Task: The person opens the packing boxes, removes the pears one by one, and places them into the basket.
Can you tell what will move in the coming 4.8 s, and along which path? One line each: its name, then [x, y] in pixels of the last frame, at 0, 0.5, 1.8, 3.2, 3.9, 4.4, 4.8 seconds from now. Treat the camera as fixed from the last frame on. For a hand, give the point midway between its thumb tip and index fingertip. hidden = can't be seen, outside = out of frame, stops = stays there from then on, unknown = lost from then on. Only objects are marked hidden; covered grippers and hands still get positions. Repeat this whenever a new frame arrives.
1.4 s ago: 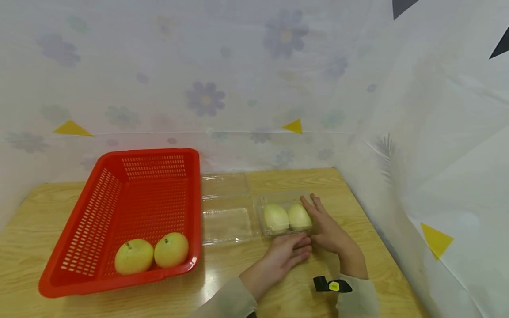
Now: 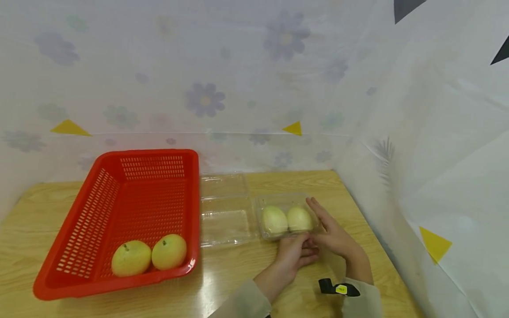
right hand: [310, 216] [319, 204] [314, 208] [317, 213] stops

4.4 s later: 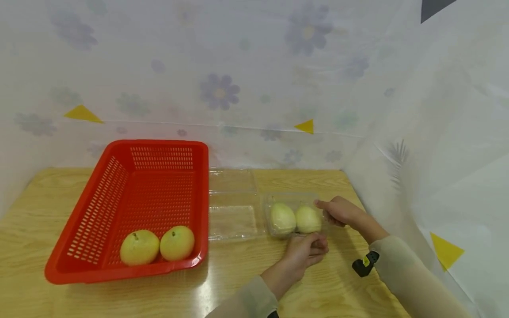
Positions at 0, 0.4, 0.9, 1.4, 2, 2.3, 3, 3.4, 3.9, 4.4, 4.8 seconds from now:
left hand: [326, 237] [325, 238] [310, 236] stops
right hand: [326, 212] [327, 213] [327, 213] [326, 213] [303, 217] [289, 225] [284, 229] [284, 229] [287, 224] [295, 208] [298, 195]

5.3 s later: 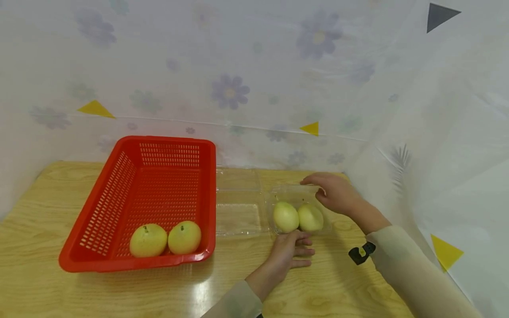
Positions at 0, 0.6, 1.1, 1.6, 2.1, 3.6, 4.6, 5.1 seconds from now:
right hand: [312, 187] [324, 177] [326, 173] [321, 177] [318, 179] [314, 188] [313, 190] [326, 189]

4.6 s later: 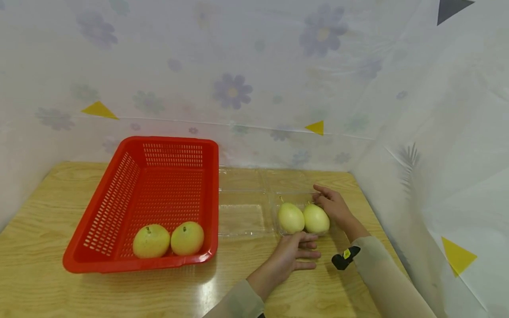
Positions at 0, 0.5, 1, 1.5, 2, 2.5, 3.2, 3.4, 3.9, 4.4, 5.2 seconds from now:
yellow pear: [290, 217] [290, 217] [290, 217] [290, 217] [290, 217] [290, 217] [291, 216] [291, 216] [294, 214] [291, 209] [279, 215]
left hand: [315, 237] [316, 239] [323, 249] [307, 217] [302, 216] [303, 219] [305, 218] [304, 218] [308, 222] [306, 217] [294, 222]
right hand: [318, 190] [331, 189] [322, 206] [320, 211] stops

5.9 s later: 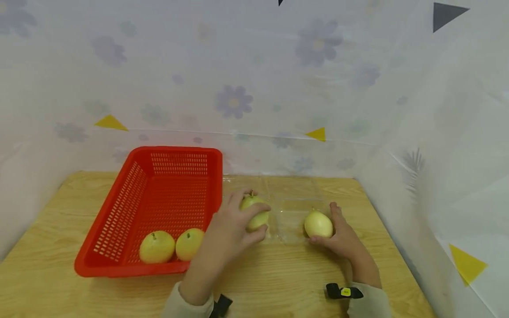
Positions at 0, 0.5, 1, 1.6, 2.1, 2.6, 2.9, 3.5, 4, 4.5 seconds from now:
yellow pear: [254, 212] [224, 199] [206, 197] [202, 202] [200, 205] [200, 208] [200, 210] [200, 213] stops
left hand: [269, 218] [239, 203] [220, 199] [215, 202] [214, 207] [213, 208] [212, 209] [209, 210] [210, 209] [211, 201]

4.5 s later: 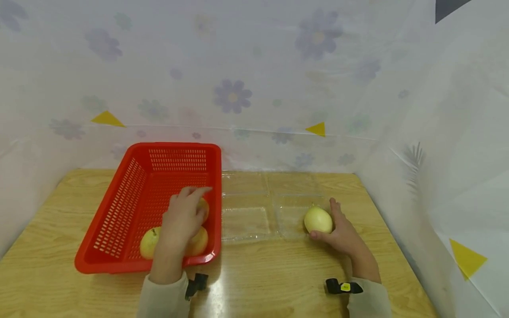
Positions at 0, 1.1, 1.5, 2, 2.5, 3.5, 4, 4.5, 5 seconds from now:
yellow pear: [318, 222] [318, 222] [318, 222] [321, 222] [319, 220] [317, 218] [317, 217] [316, 210] [312, 209]
left hand: [210, 198] [310, 224] [321, 216] [333, 211] [331, 215] [329, 217] [329, 218] [329, 214] [327, 213]

